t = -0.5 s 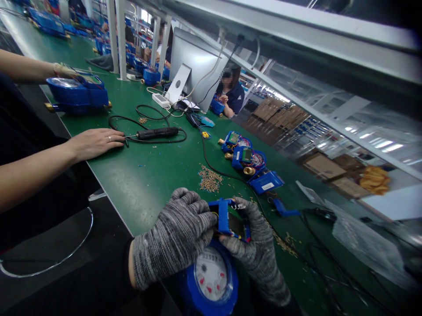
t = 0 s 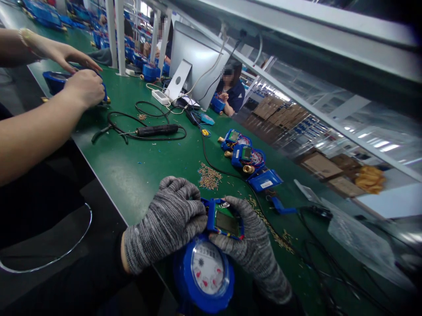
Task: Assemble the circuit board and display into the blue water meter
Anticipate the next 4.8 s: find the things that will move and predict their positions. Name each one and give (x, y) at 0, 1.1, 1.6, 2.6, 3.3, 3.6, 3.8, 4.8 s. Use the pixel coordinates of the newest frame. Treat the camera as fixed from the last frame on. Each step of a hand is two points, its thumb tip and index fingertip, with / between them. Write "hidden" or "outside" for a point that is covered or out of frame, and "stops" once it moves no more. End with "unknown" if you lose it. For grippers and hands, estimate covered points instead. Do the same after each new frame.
left hand: (208, 219)/(204, 217) (203, 204)/(204, 204) (202, 200)/(211, 198) (195, 234)/(206, 218) (196, 227)/(204, 214) (195, 239)/(211, 215) (199, 239)/(212, 220) (201, 204)/(200, 204)

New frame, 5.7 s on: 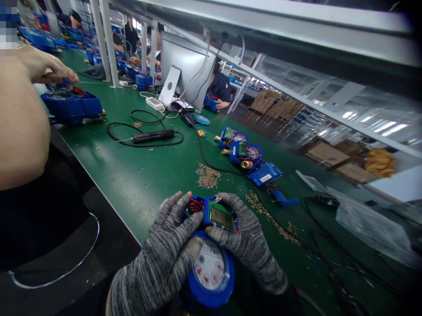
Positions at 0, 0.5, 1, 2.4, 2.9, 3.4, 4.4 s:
left hand: (189, 241)/(204, 215) (206, 235)/(214, 224) (190, 211)/(191, 198) (207, 237)/(204, 215) (205, 232)/(208, 220) (191, 215)/(194, 191) (215, 225)/(218, 198)
right hand: (207, 225)/(217, 200) (208, 224)/(217, 199) (205, 225)/(216, 200) (205, 225)/(217, 200) (207, 226)/(217, 199) (204, 228)/(215, 200) (286, 244)/(264, 196)

